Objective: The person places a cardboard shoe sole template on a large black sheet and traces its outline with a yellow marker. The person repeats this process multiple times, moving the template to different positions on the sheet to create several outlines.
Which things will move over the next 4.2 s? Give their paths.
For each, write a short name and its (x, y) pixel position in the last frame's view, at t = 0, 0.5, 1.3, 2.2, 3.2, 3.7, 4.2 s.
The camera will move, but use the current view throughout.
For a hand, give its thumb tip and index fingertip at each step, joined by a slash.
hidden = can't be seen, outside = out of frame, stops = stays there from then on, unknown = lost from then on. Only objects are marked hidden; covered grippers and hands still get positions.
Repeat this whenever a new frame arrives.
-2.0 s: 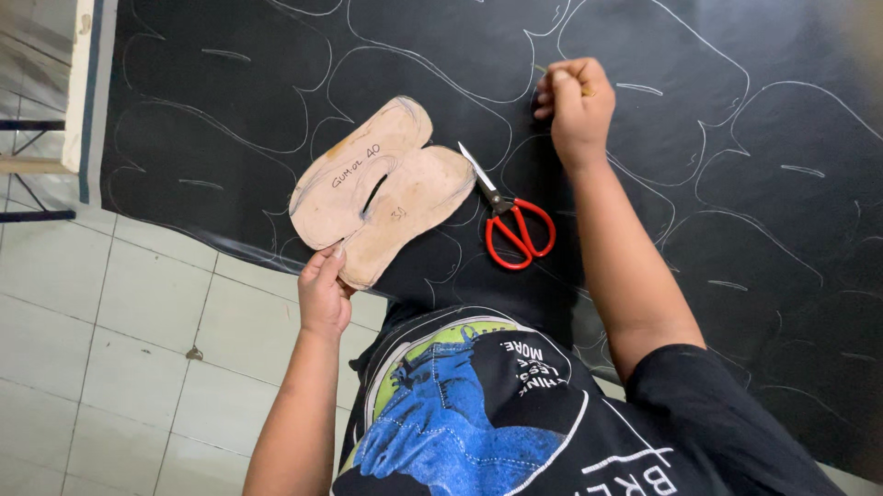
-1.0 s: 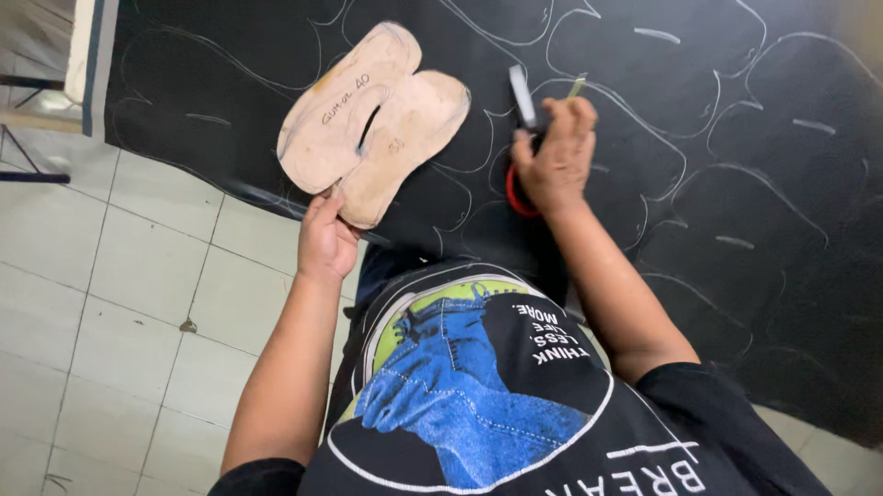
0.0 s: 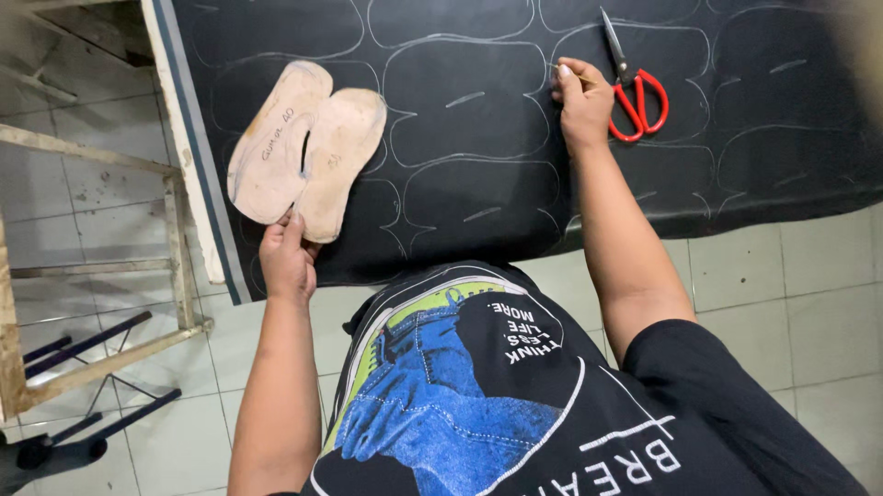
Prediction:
cardboard shoe sole template: (305, 152) (306, 150) (303, 151) (254, 168) (237, 166) (231, 163) (225, 161)
thin yellow marker: (573, 76) (563, 76) (569, 131) (409, 136) (389, 85) (376, 40) (370, 26)
left hand: (295, 214)/(301, 209) (292, 218)/(297, 210) (287, 221)/(290, 209) (250, 231)/(258, 226) (242, 236)/(249, 229) stops
right hand: (562, 58)/(557, 50) (559, 63)/(554, 61) (561, 127)/(554, 126) (399, 135)/(389, 134) (387, 85)/(377, 81) (372, 34)/(360, 33) (363, 17)/(357, 24)

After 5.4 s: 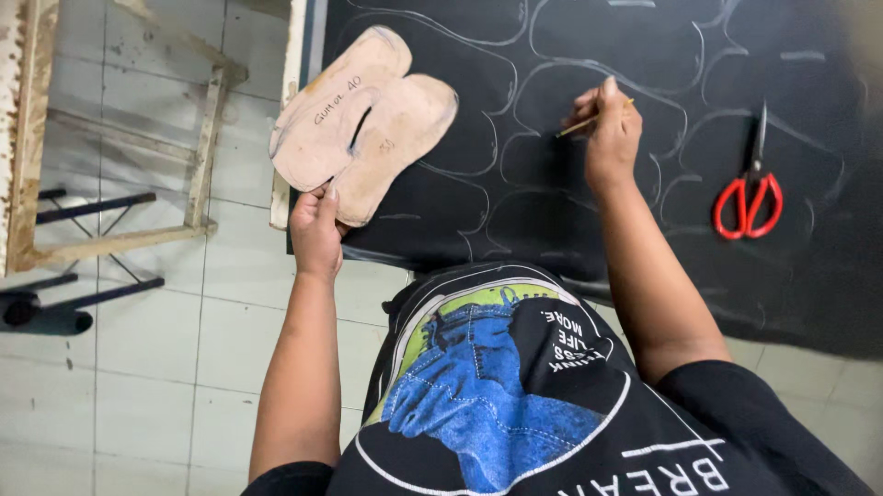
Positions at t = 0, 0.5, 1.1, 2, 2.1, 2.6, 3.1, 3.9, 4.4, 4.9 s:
cardboard shoe sole template: (362, 127) (388, 147) (392, 161) (391, 127) (393, 127) (400, 139) (507, 50) stops
thin yellow marker: (590, 118) (600, 262) (591, 270) (598, 274) (603, 274) (732, 301) (760, 360) (804, 370) (800, 379) (769, 444)
large black leather sheet: (621, 145) (621, 145) (621, 145) (621, 145) (621, 145) (604, 128) (592, 110) (598, 144) (620, 160) (596, 225)
left hand: (331, 190)/(336, 183) (358, 198)/(350, 183) (448, 289)/(442, 255) (476, 105)/(478, 45) (465, 102)/(458, 44) (391, 126)/(361, 86) (454, 52)/(435, 12) (401, 253)/(413, 241) (404, 266)/(401, 277) (386, 349)/(384, 360)
right hand: (615, 79)/(586, 100) (572, 268)/(610, 242) (558, 283)/(602, 247) (565, 282)/(606, 248) (581, 271)/(608, 249) (717, 280)/(739, 281) (763, 337)/(773, 353) (795, 341)/(793, 361) (784, 352)/(786, 370) (748, 416)/(751, 431)

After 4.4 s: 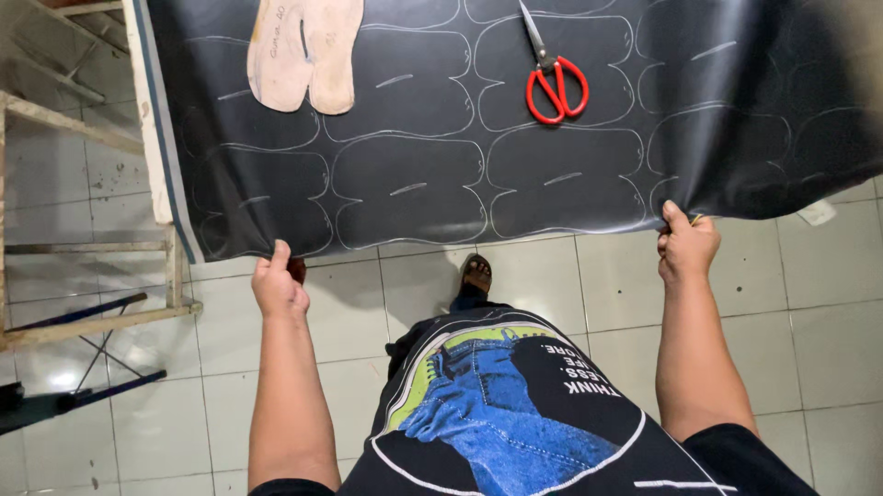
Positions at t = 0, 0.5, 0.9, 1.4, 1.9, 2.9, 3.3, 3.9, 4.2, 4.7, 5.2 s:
cardboard shoe sole template: (305, 41) (305, 41) (305, 41) (305, 41) (317, 143) (323, 109) (319, 106) (314, 95) (313, 94) (326, 99) (326, 99)
red-handled scissors: (549, 68) (549, 68) (549, 68) (529, 152) (481, 129) stops
thin yellow marker: (694, 219) (705, 300) (599, 206) (551, 107) outside outside outside outside outside outside outside
large black leather sheet: (483, 110) (485, 177) (471, 168) (485, 92) (485, 92) (485, 92) outside outside stops
tied bundle of black straps: outside outside outside outside outside (454, 33) (453, 59) (453, 59) (467, 83) outside outside
left hand: (280, 238)/(281, 249) (292, 322)/(294, 334) (281, 338)/(283, 338) (310, 288)/(307, 300) (375, 198)/(322, 171) (361, 144)/(321, 119) (360, 147)/(319, 118) (399, 150)/(349, 99) (396, 142)/(370, 76) outside outside
right hand: (667, 201)/(678, 217) (673, 282)/(684, 296) (580, 205)/(597, 199) (537, 177)/(552, 150) (481, 6)/outside outside outside (428, 8)/outside (557, 35)/(566, 76) outside outside

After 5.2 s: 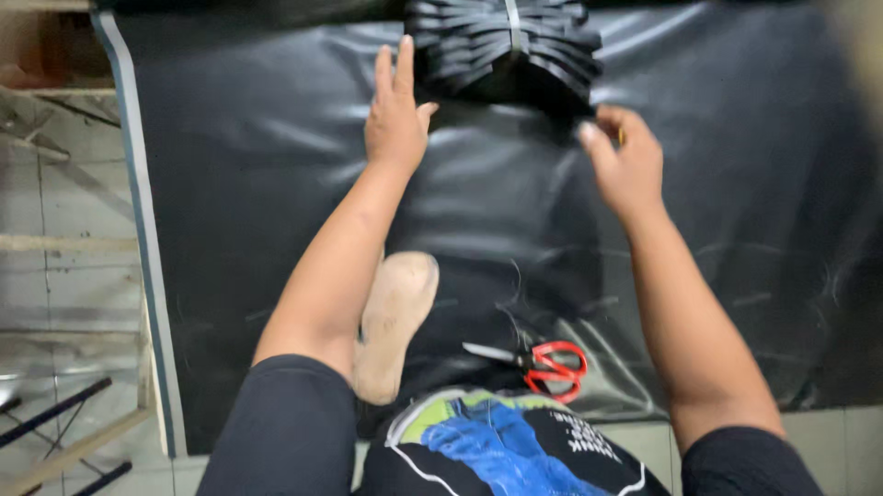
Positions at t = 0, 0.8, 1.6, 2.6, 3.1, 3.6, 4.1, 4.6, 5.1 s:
cardboard shoe sole template: (389, 325) (389, 325) (389, 325) (389, 325) (389, 325) (389, 325) (389, 325) (389, 325) (358, 325)
red-handled scissors: (531, 362) (531, 362) (531, 362) (531, 362) (531, 362) (531, 362) (545, 392) (531, 324) (504, 331)
thin yellow marker: (621, 135) hidden hidden (630, 421) outside outside outside outside hidden
large black leather sheet: (497, 234) (591, 468) (497, 416) (518, 440) (523, 491) (532, 433) (532, 375) (538, 345) (499, 206)
left hand: (432, 110)/(400, 44) (313, 400)/(342, 387) (215, 399)/(165, 432) (173, 454)/(164, 446) (181, 440)/(175, 442) (234, 418)/(195, 443) (516, 371)/(536, 353) (499, 292)/(499, 290) (422, 309)/(392, 274)
right hand: (589, 134)/(602, 119) (705, 383)/(672, 390) (682, 398)/(653, 397) (620, 392)/(613, 401) (648, 495)/outside outside outside outside (604, 490)/outside

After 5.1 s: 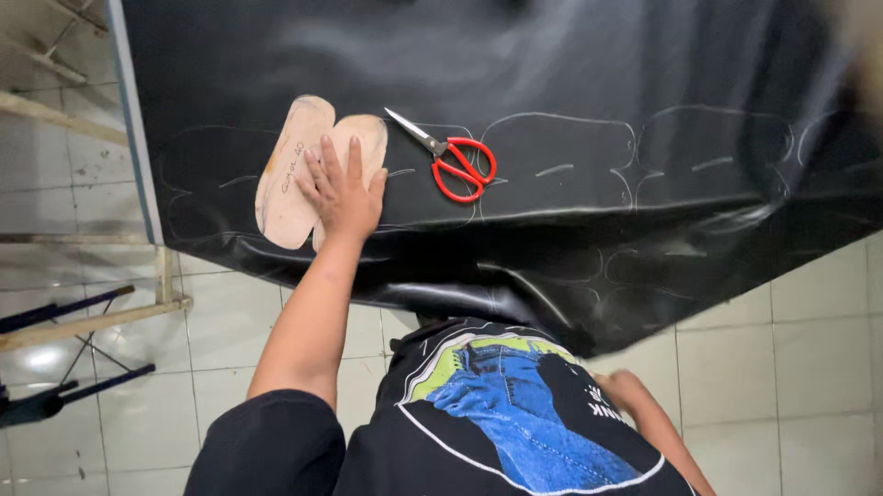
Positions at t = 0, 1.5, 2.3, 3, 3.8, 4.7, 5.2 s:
cardboard shoe sole template: (317, 172) (316, 143) (313, 145) (306, 133) (125, 76) (146, 36) (103, 25)
red-handled scissors: (444, 154) (444, 154) (444, 154) (428, 133) outside outside outside
thin yellow marker: hidden hidden outside hidden hidden (447, 58) (370, 61)
left hand: (385, 175)/(354, 138) (391, 176)/(355, 137) (381, 179)/(346, 133) (377, 157)/(345, 114) (446, 250)/(504, 200) (81, 187)/(71, 159) (240, 127)/(208, 94)
right hand: (577, 366)/(596, 380) outside outside (429, 159)/(438, 127) outside (407, 68)/(417, 68) (350, 80)/(361, 73)

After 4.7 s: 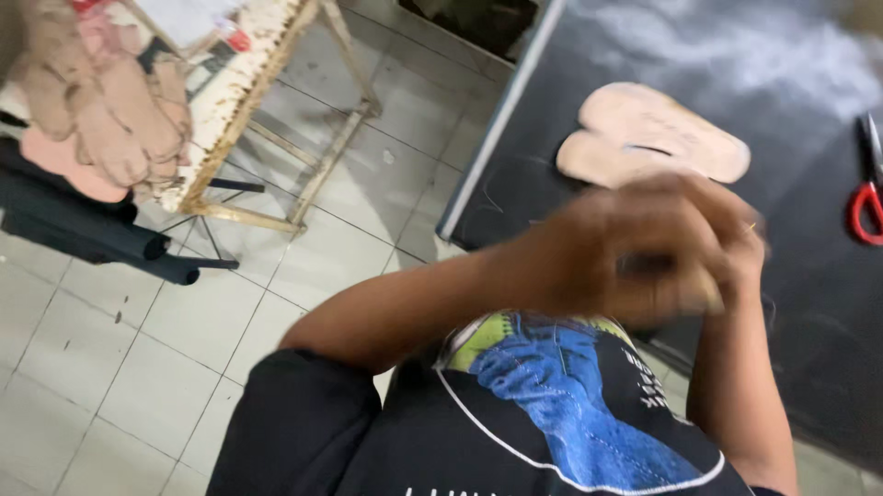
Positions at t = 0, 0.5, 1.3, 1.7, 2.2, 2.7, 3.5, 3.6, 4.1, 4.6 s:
cardboard shoe sole template: (648, 141) (605, 103) (590, 114) (612, 134) (615, 116) (615, 116) (615, 116) hidden hidden hidden
thin yellow marker: (752, 226) (676, 184) hidden hidden hidden hidden hidden hidden hidden hidden
left hand: (688, 318)/(686, 288) (524, 165)/(522, 127) (552, 180)/(575, 147) (511, 165)/(539, 132) (244, 84)/(225, 59) (247, 87)/(230, 55) (241, 83)/(230, 54) (240, 82)/(228, 53) (240, 61)/(223, 36) (235, 62)/(220, 41)
right hand: (704, 208)/(710, 212) (643, 185)/(656, 186) (663, 189)/(691, 186) (663, 193)/(687, 193) (469, 110)/(466, 94) (281, 33)/(270, 25) (273, 47)/(246, 22) stops

